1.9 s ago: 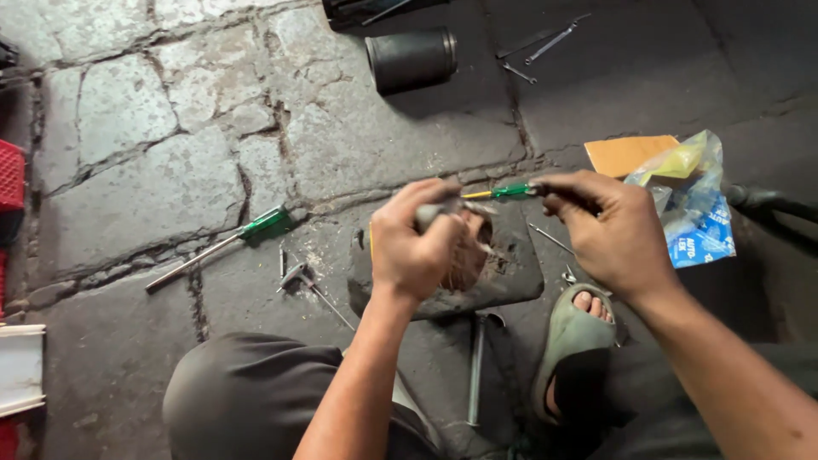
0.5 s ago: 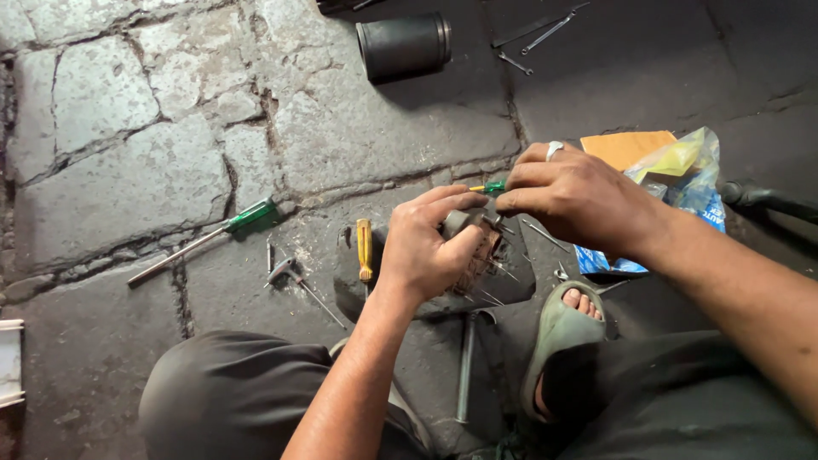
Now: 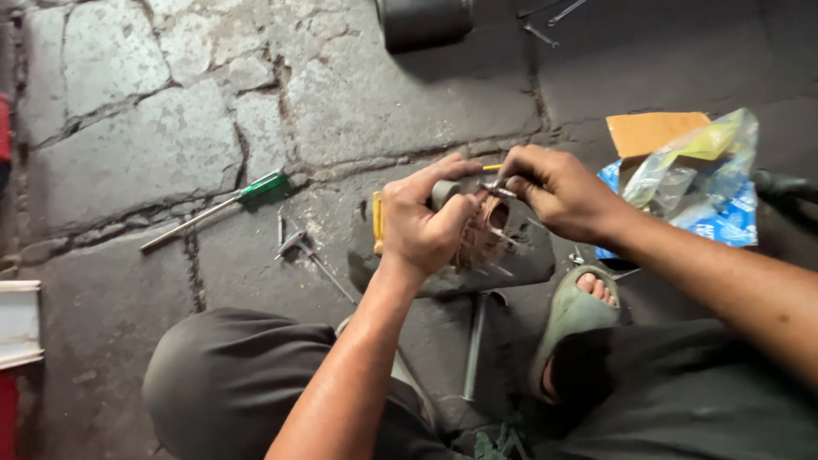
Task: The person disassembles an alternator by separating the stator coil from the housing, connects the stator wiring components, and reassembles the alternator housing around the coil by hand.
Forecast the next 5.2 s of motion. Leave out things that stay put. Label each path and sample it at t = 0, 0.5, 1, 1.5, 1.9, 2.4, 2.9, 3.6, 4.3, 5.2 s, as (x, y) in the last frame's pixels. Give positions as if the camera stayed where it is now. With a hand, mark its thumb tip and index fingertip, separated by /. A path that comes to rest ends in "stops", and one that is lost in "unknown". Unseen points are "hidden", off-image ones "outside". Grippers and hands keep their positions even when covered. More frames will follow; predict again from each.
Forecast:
alternator housing with copper stator coil: (478, 233) (457, 215) (468, 202) (468, 204) (485, 213) (477, 219) (485, 228) (491, 224) (485, 228) (469, 192)
small metal spanner: (500, 183) (501, 215) (502, 244) (502, 243) (515, 254) (513, 212) (512, 157) (508, 173) (523, 166) (499, 232)
left hand: (468, 196)/(472, 163) (436, 178)/(435, 156) (436, 166)/(430, 148) (433, 172)/(428, 153) (455, 185)/(442, 164) (451, 182)/(447, 160) (480, 194)/(480, 169) (485, 186)/(486, 159) (471, 190)/(477, 165) (430, 154)/(425, 139)
right hand: (511, 184)/(509, 180) (547, 157)/(546, 159) (499, 255)/(490, 256) (501, 248)/(494, 257) (508, 249)/(502, 263) (598, 218)/(589, 241) (545, 153)/(524, 149) (535, 154)/(517, 160) (512, 180)/(499, 166) (503, 239)/(494, 243)

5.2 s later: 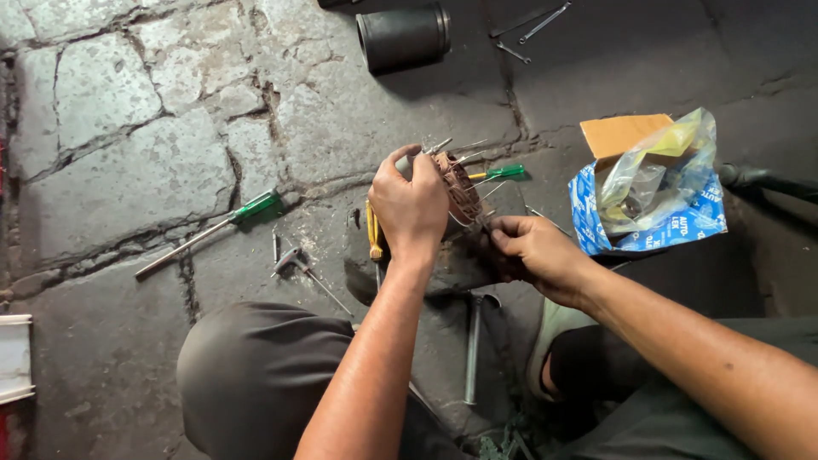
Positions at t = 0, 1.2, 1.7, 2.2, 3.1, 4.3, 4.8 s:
alternator housing with copper stator coil: (456, 192) (477, 198) (478, 197) (486, 210) (480, 217) (455, 197) (466, 201)
small metal spanner: (487, 230) (498, 240) (503, 201) (509, 152) (501, 168) (487, 232) (492, 246)
left hand: (418, 157)/(413, 147) (451, 163)/(439, 148) (459, 157)/(452, 140) (476, 177)/(473, 153) (469, 187)/(470, 162) (417, 163)/(412, 150) (430, 166)/(421, 153)
right hand: (491, 236)/(483, 241) (495, 250)/(493, 256) (517, 306)/(512, 292) (544, 144)/(511, 139) (504, 175)/(494, 163) (485, 239)/(482, 256) (487, 243)/(485, 264)

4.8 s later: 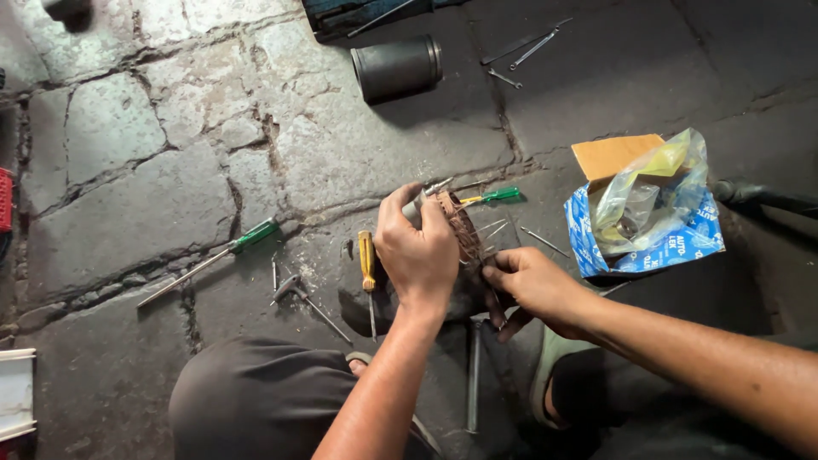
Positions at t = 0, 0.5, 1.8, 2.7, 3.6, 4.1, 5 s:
alternator housing with copper stator coil: (460, 230) (463, 223) (465, 224) (489, 242) (486, 250) (488, 250) (454, 222)
small metal spanner: (488, 271) (496, 266) (498, 343) (502, 204) (511, 192) (515, 186) (486, 262)
left hand: (423, 198)/(415, 184) (435, 201)/(421, 185) (434, 193)/(424, 178) (485, 224)/(482, 193) (483, 228)/(479, 199) (481, 224)/(476, 196) (417, 186)/(409, 175)
right hand: (483, 269)/(482, 289) (485, 263)/(486, 281) (481, 310)/(489, 338) (544, 200)/(508, 191) (518, 214)/(499, 205) (546, 183)/(520, 175) (485, 273)/(477, 276)

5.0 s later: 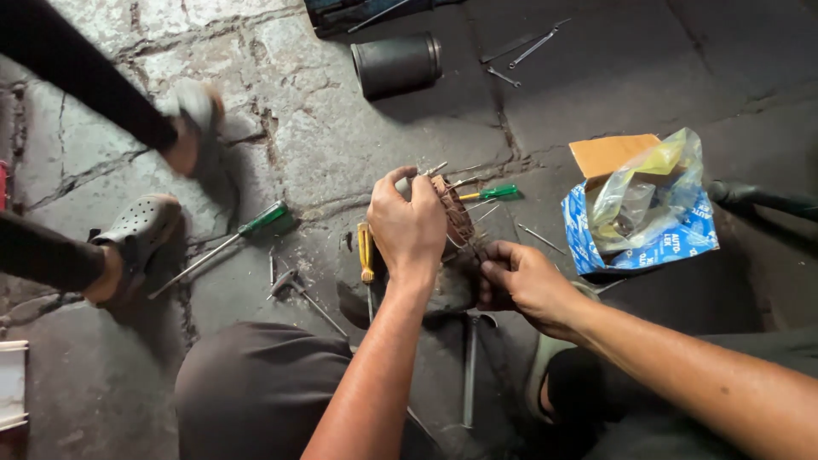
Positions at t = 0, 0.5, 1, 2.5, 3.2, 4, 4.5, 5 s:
alternator housing with copper stator coil: (452, 215) (457, 218) (473, 223) (481, 226) (487, 232) (460, 222) (462, 217) (467, 223)
small metal spanner: (483, 256) (484, 260) hidden (492, 180) (496, 199) (533, 196) (491, 264) (489, 262)
left hand: (417, 178)/(408, 169) (423, 182)/(414, 172) (457, 196)/(444, 178) (487, 206)/(462, 175) (486, 209)/(469, 183) (432, 189)/(425, 178) (431, 181)/(413, 172) (434, 181)/(419, 171)
right hand: (482, 266)/(474, 269) (479, 266)/(476, 279) (486, 271)/(479, 279) (522, 179)/(499, 169) (514, 185)/(493, 186) (532, 198)/(526, 203) (495, 264)/(485, 274) (490, 264)/(473, 273)

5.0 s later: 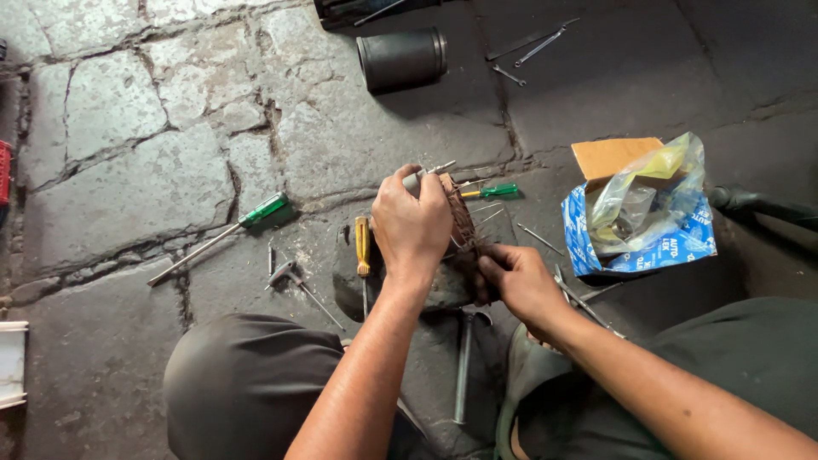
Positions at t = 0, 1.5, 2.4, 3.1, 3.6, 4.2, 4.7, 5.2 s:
alternator housing with copper stator coil: (456, 217) (472, 228) (442, 213) (463, 225) (478, 231) (471, 237) (462, 228) (454, 215)
small metal spanner: (479, 257) (535, 229) (488, 175) (505, 152) (488, 187) (490, 188) (526, 130) (475, 255)
left hand: (424, 175)/(411, 165) (475, 186)/(458, 169) (409, 171)/(411, 164) (445, 183)/(438, 173) (481, 196)/(466, 176) (467, 200)/(458, 181) (445, 187)/(438, 170) (421, 170)/(424, 182)
right hand: (479, 259)/(463, 267) (584, 248)/(534, 225) (508, 173)/(491, 163) (524, 156)/(506, 145) (521, 175)/(494, 175) (494, 194)/(485, 181) (529, 141)/(520, 142) (477, 258)/(469, 273)

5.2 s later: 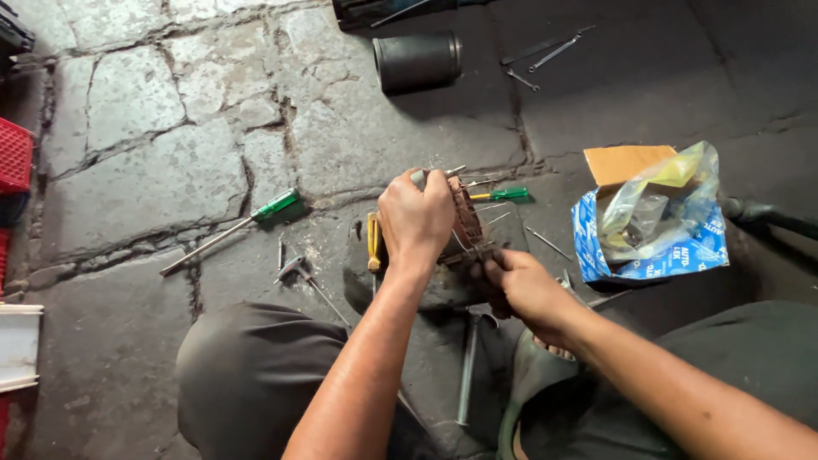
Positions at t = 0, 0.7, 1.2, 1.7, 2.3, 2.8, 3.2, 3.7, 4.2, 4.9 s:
alternator housing with copper stator coil: (463, 217) (468, 224) (469, 224) (478, 241) (472, 243) (480, 243) (485, 240) (481, 233) (463, 221) (457, 221)
small metal spanner: (483, 258) (488, 255) (488, 264) (540, 200) (496, 199) (509, 179) (507, 184) (555, 174) (484, 259) (479, 257)
left hand: (432, 172)/(435, 184) (446, 180)/(423, 173) (445, 179)/(426, 172) (478, 199)/(473, 182) (478, 198)/(472, 182) (484, 199)/(482, 180) (487, 199)/(483, 183) (478, 195)/(469, 182) (433, 177)/(434, 178) (420, 178)/(430, 190)
right hand: (484, 262)/(476, 276) (485, 255)/(479, 267) (487, 276)/(490, 277) (567, 210)/(545, 192) (528, 195)/(499, 191) (521, 190)/(500, 191) (526, 191)/(504, 181) (565, 183)/(553, 178) (487, 262)/(486, 277) (479, 260)/(474, 275)

